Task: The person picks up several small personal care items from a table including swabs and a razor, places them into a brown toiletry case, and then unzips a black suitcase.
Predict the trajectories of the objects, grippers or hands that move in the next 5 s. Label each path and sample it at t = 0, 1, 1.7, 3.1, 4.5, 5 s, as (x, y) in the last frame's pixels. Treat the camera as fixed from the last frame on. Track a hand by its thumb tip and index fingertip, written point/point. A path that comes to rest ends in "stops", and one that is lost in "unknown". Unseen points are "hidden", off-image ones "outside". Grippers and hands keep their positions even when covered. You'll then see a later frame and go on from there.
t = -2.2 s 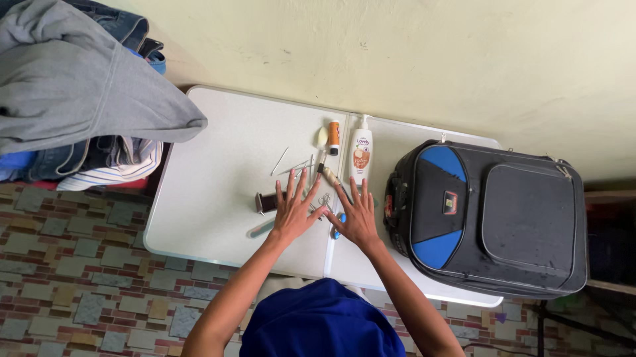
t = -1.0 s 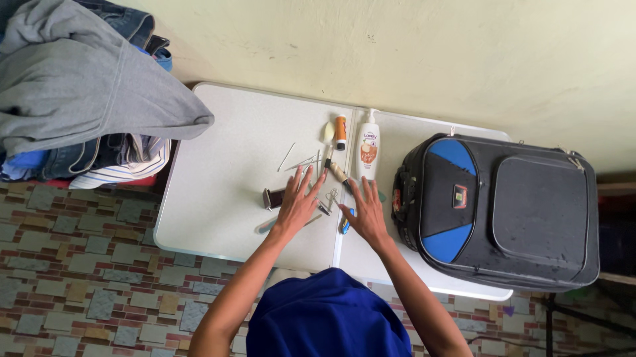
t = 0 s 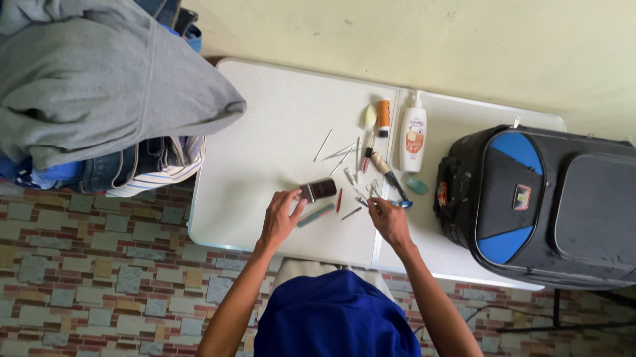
clear plastic case with green insert: (316, 215) (332, 214) (409, 208) (360, 203) (310, 171) (305, 177)
left hand: (303, 202)/(298, 193) (325, 226)/(323, 212) (407, 224)/(400, 208) (345, 201)/(340, 195) (281, 167)/(293, 165) (275, 173)/(287, 173)
right hand: (369, 205)/(370, 200) (369, 224)/(366, 218) (413, 215)/(403, 214) (385, 198)/(379, 194) (358, 157)/(352, 151) (361, 153)/(359, 150)

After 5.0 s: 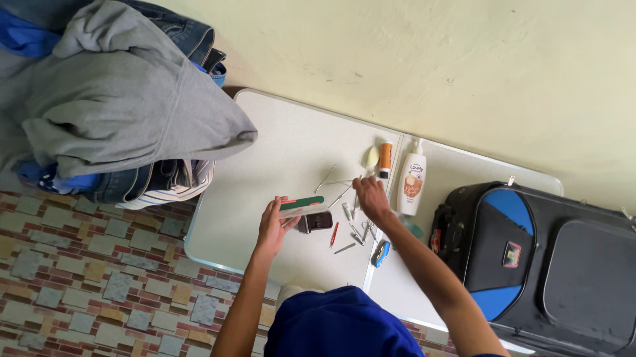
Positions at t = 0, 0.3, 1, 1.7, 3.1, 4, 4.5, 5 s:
clear plastic case with green insert: (302, 206) (323, 214) (355, 244) (359, 253) (302, 216) (285, 195) (282, 200) (296, 215)
white cotton swab: (343, 182) (351, 198) hidden hidden hidden hidden hidden hidden
white cotton swab: (324, 179) (324, 179) (324, 179) (324, 179) (324, 179) (313, 173) (307, 170) hidden
left hand: (275, 199)/(287, 200) (297, 202)/(308, 204) (335, 230)/(346, 231) (341, 253)/(341, 242) (283, 205)/(290, 203) (264, 188)/(270, 187) (260, 193)/(267, 192) (275, 201)/(291, 202)
right hand: (359, 189)/(357, 186) (365, 207)/(364, 201) (378, 249)/(378, 244) (396, 256)/(397, 250) (337, 202)/(336, 200) (319, 187)/(316, 184) (315, 180)/(314, 172) (306, 221)/(300, 209)

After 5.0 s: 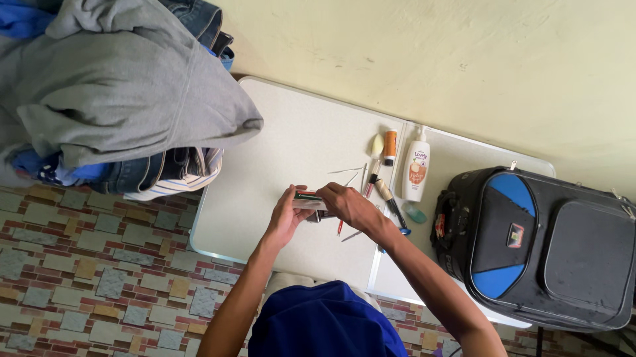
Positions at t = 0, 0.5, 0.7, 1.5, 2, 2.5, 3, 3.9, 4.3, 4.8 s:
clear plastic case with green insert: (311, 200) (321, 210) (320, 212) (332, 212) (332, 208) (320, 191) (317, 187) (329, 194) (333, 207) (334, 211)
white cotton swab: (345, 171) (345, 171) (345, 171) (345, 171) (345, 171) (345, 171) (347, 173) (352, 179) (340, 200) hidden
left hand: (290, 187)/(305, 188) (314, 206)/(316, 199) (314, 206)/(316, 200) (315, 206)/(316, 199) (314, 200)/(316, 198) (301, 183)/(303, 182) (298, 179)/(301, 180) (304, 184)/(311, 185) (314, 192)/(326, 196) (319, 197)/(330, 200)
right hand: (327, 206)/(320, 194) (335, 212)/(326, 204) (334, 212)/(325, 205) (352, 215)/(351, 210) (351, 207)/(350, 205) (362, 175)/(361, 172) (343, 173)/(343, 172) (363, 188)/(358, 178) (354, 206)/(351, 200) (350, 212)/(345, 205)

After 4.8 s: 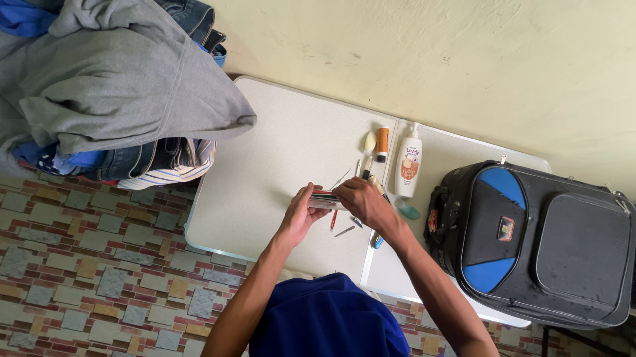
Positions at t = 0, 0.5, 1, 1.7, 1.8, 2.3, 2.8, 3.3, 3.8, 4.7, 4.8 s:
clear plastic case with green insert: (325, 199) (335, 196) (369, 193) (388, 183) (389, 183) (387, 184) (361, 188) (362, 195) (362, 198) (351, 195) (351, 196)
white cotton swab: (342, 177) (342, 177) (342, 177) (342, 177) (343, 178) (342, 167) (358, 160) hidden hidden hidden hidden
left hand: (310, 185)/(321, 190) (311, 183)/(319, 186) (336, 165)/(349, 176) (342, 180)/(338, 176) (341, 179)/(337, 178) (344, 158)/(339, 159) (354, 163)/(356, 159) (352, 189)/(353, 188) (354, 196)/(357, 192) (330, 205)/(328, 179) (330, 206)/(330, 180)
right hand: (339, 199)/(335, 192) (369, 176)/(369, 173) (399, 197)/(386, 200) (415, 189)/(402, 191) (415, 188)/(401, 190) (414, 189)/(400, 191) (389, 188)/(374, 190) (383, 192)/(368, 196) stops

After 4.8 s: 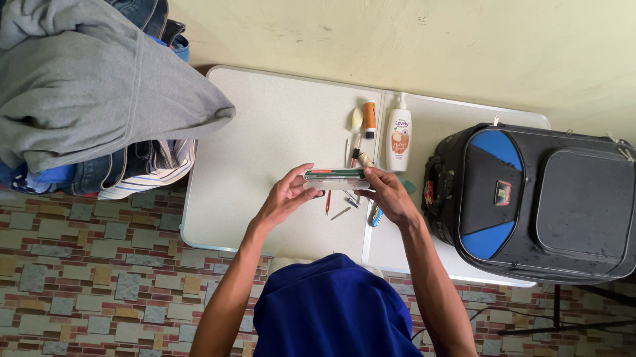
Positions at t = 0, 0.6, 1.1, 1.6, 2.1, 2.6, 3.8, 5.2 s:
clear plastic case with green insert: (336, 178) (335, 176) (337, 181) (338, 186) (338, 188) (332, 168) (327, 145) (321, 143)
brown manicure case: (317, 193) (317, 193) (317, 193) (317, 193) (317, 193) (317, 193) (317, 193) (283, 194)
left hand: (315, 192)/(313, 165) (311, 177)/(310, 167) (323, 179)/(321, 178) (329, 187)/(328, 189) (329, 187)/(327, 189) (326, 170)/(327, 169) (325, 153)/(320, 148) (284, 213)/(263, 190)
right hand: (369, 170)/(352, 174) (365, 174)/(353, 174) (353, 180)/(349, 180) (352, 183)/(348, 185) (353, 184)/(351, 186) (353, 173)/(350, 178) (358, 161)/(347, 162) (281, 193)/(285, 192)

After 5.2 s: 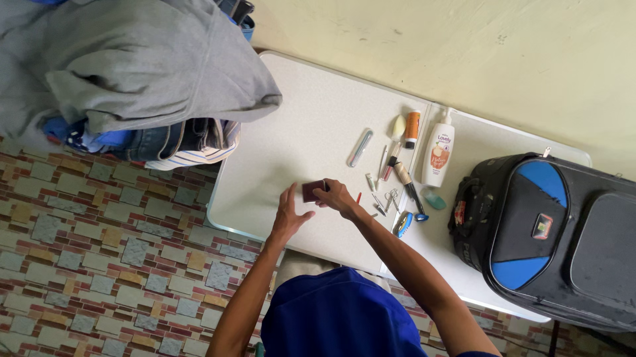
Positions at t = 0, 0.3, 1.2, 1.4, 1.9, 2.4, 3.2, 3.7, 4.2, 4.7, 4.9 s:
brown manicure case: (314, 191) (303, 190) (324, 177) (329, 177) (341, 175) (342, 177) (352, 185) (361, 209) (359, 210) (353, 211) (354, 212)
metal nail clipper: (379, 209) (379, 209) (379, 209) (379, 209) (379, 209) (382, 213) (396, 179) (382, 177) (378, 179) stops
left hand: (313, 211)/(296, 184) (302, 176)/(303, 165) (295, 158)/(334, 154) (292, 159)/(342, 156) (314, 152)/(352, 157) (316, 152)/(350, 161) (324, 152)/(367, 162) (347, 169)/(381, 183) (344, 168)/(380, 185) (342, 168)/(376, 188) (342, 169)/(375, 188)
right hand: (315, 190)/(317, 190) (332, 166)/(317, 174) (366, 193)/(355, 210) (370, 189)/(357, 204) (394, 182)/(387, 186) (377, 216)/(382, 210) (399, 179)/(394, 172) (381, 181)/(382, 169) (377, 183)/(378, 170) (374, 183)/(373, 170) (374, 183)/(373, 170)

